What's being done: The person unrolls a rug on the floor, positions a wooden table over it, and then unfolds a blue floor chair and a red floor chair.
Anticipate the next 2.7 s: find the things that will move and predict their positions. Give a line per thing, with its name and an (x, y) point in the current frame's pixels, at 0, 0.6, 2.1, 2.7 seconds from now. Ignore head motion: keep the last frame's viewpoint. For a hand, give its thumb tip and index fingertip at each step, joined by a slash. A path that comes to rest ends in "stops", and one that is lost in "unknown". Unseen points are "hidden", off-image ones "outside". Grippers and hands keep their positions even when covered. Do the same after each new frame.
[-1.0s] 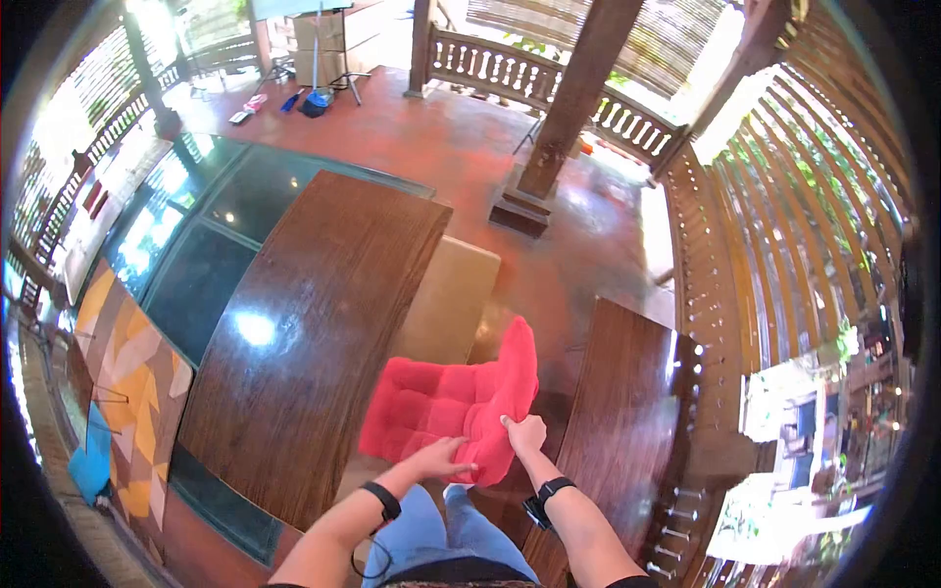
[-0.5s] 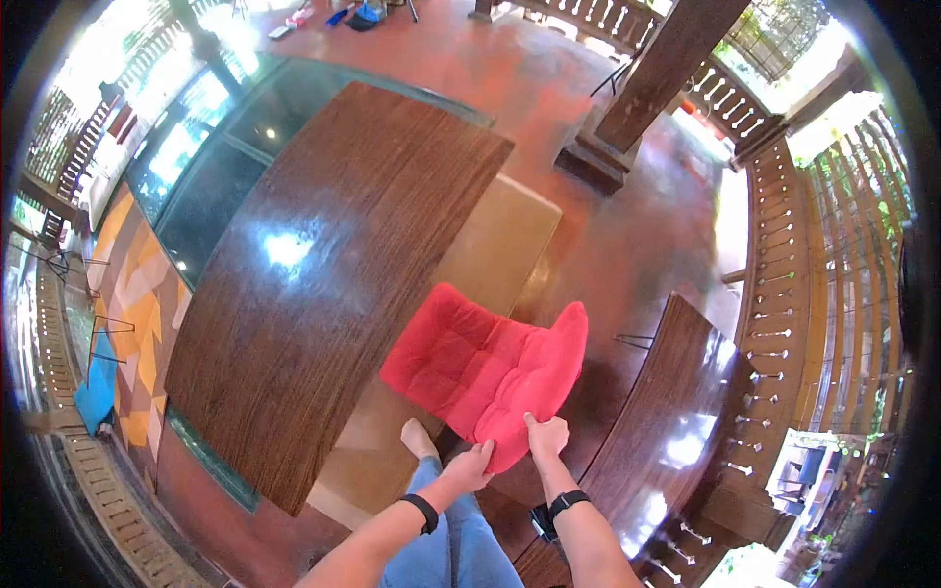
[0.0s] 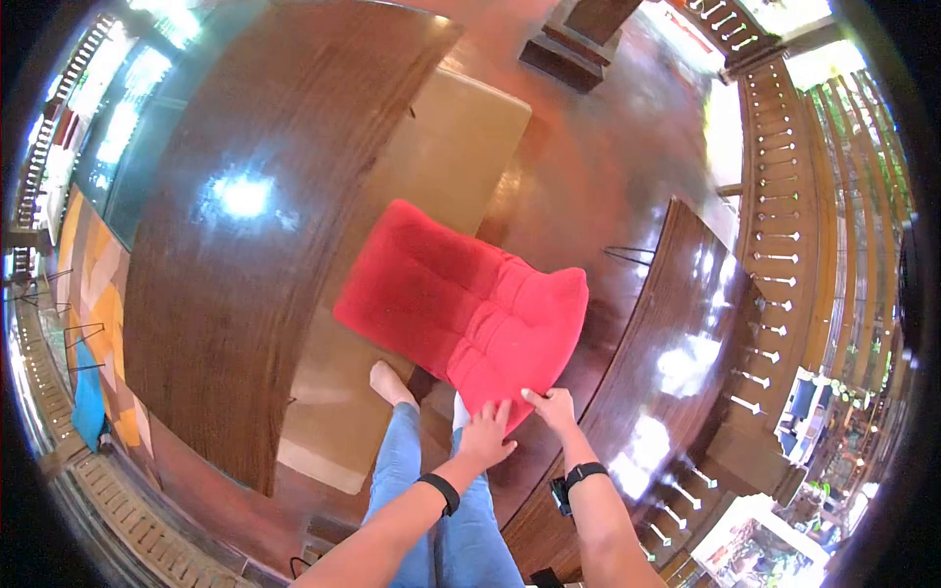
red cushioned floor chair: (468, 318) (478, 324) (413, 301) (418, 303)
left hand: (513, 445)/(503, 401) (532, 440)/(515, 398) (437, 428)/(429, 383) (456, 428)/(441, 380)
right hand: (528, 390)/(536, 402) (554, 364)/(578, 349) (470, 338)/(498, 316) (519, 334)/(537, 330)

